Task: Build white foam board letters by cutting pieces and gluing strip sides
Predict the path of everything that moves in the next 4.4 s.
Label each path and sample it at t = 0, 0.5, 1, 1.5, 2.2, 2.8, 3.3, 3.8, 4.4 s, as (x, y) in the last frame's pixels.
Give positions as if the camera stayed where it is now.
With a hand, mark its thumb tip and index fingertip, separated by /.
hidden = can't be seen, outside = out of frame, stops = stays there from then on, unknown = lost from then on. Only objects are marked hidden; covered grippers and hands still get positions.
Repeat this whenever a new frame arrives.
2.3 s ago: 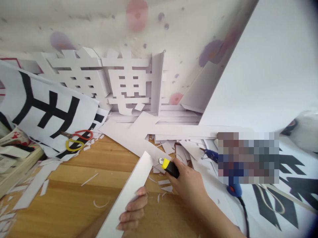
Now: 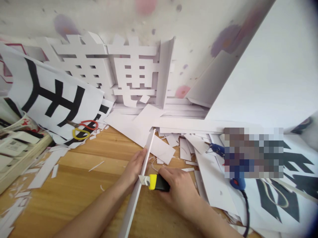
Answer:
long white foam board strip: hidden (139, 187) (139, 187) (143, 188) (117, 183) (125, 179) (127, 173) (124, 169) (99, 190)
yellow and black utility knife: (158, 182) (159, 180) (159, 178) (169, 163) (162, 171) (163, 169) (170, 156) (172, 156) (171, 158)
right hand: (161, 184)/(162, 182) (163, 183)/(162, 181) (164, 182)/(163, 180) (169, 167)/(171, 167) (163, 176)/(161, 173) (165, 175)/(163, 170) (171, 163)/(173, 154) (174, 163)/(176, 150) (172, 162)/(173, 152)

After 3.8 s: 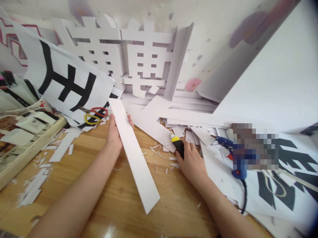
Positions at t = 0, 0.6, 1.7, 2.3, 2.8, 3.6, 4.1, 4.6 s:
long white foam board strip: (133, 152) (114, 165) hidden (146, 172) (146, 171) (148, 172) hidden hidden
yellow and black utility knife: (178, 145) (177, 147) (163, 171) (168, 165) (168, 164) (170, 161) (174, 158) (176, 157)
left hand: (113, 112)/(127, 113) (137, 118)/(148, 122) unknown
right hand: (179, 151)/(182, 140) (177, 151)/(179, 142) (171, 175)/(167, 171) (173, 169)/(171, 166) (175, 167)/(172, 165) (175, 165)/(174, 162) (177, 162)/(177, 160) (178, 160)/(177, 157)

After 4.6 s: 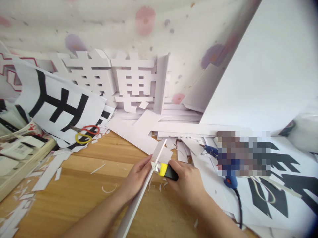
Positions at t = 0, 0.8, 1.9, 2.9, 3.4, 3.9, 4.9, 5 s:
long white foam board strip: hidden (127, 188) (144, 195) (142, 120) (155, 146) (150, 144) (140, 139) (142, 140)
yellow and black utility knife: (168, 172) (175, 156) (201, 183) stops
T-shaped white foam board piece: (140, 133) (140, 133) (140, 133) (64, 112) (88, 143) (133, 164) (110, 178) (110, 180)
right hand: (170, 175)/(169, 172) (174, 161)/(177, 154) (176, 165)/(168, 152) (172, 160)/(178, 148) (166, 159)/(170, 146) (174, 148)/(169, 148) (164, 155)/(163, 156) (162, 160)/(160, 147)

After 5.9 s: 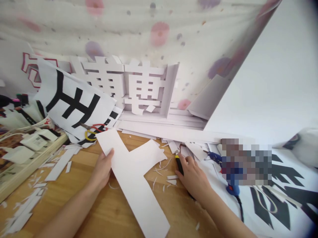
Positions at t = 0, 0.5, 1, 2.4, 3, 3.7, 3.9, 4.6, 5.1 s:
yellow and black utility knife: (179, 165) (174, 164) (119, 161) (114, 160) (112, 160) (119, 166) (121, 167) (131, 173) (140, 180)
T-shaped white foam board piece: (132, 171) (148, 189) (144, 188) (144, 191) (145, 193) (147, 194) (146, 194) (146, 189) (146, 186)
left hand: (115, 150)/(116, 148) (118, 171)/(111, 181) (123, 179)/(117, 161) stops
right hand: (179, 168)/(179, 154) (173, 165)/(170, 154) (126, 164)/(124, 152) (124, 162)/(121, 152) (126, 163)/(120, 152) (135, 171)/(127, 157) (139, 172)/(129, 159) (150, 182)/(136, 167) (160, 191)/(142, 174)

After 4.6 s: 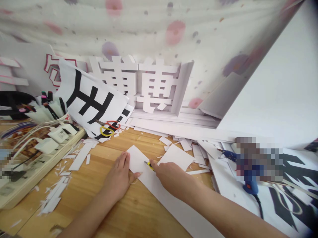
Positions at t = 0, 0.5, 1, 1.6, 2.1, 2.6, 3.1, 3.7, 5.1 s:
yellow and black utility knife: (152, 165) (159, 171) (165, 176) (169, 179) (172, 183) (175, 185) (172, 180) (161, 172) (169, 179)
T-shaped white foam board piece: (160, 182) (161, 180) (160, 180) (160, 180) (160, 180) (159, 179) (155, 178) hidden (149, 175)
left hand: (139, 171)/(130, 155) (139, 171)/(130, 154) (139, 171)/(129, 154) (139, 171)/(129, 154) (139, 172)/(129, 154) (139, 171)/(129, 154) (136, 161)/(130, 150) unknown
right hand: (166, 175)/(152, 161) (177, 184)/(158, 168) (178, 187)/(163, 169) (188, 193)/(168, 175) (195, 199)/(171, 180) (198, 199)/(174, 180) (192, 191)/(170, 173) (173, 178)/(159, 167) (187, 188)/(167, 173)

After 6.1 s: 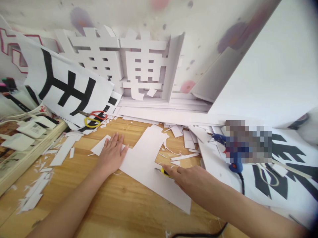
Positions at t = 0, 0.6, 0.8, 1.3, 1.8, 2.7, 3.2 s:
yellow and black utility knife: (164, 172) (172, 175) (176, 178) (187, 184) (201, 191) (218, 213) (218, 213)
T-shaped white foam board piece: hidden (138, 164) (138, 164) (137, 163) (135, 163) (140, 163) (155, 145)
right hand: (186, 180)/(164, 167) (198, 184)/(171, 170) (199, 185)/(173, 171) (214, 195)/(185, 178) (233, 205)/(200, 183) (172, 173)/(174, 170) (170, 153)/(170, 162)

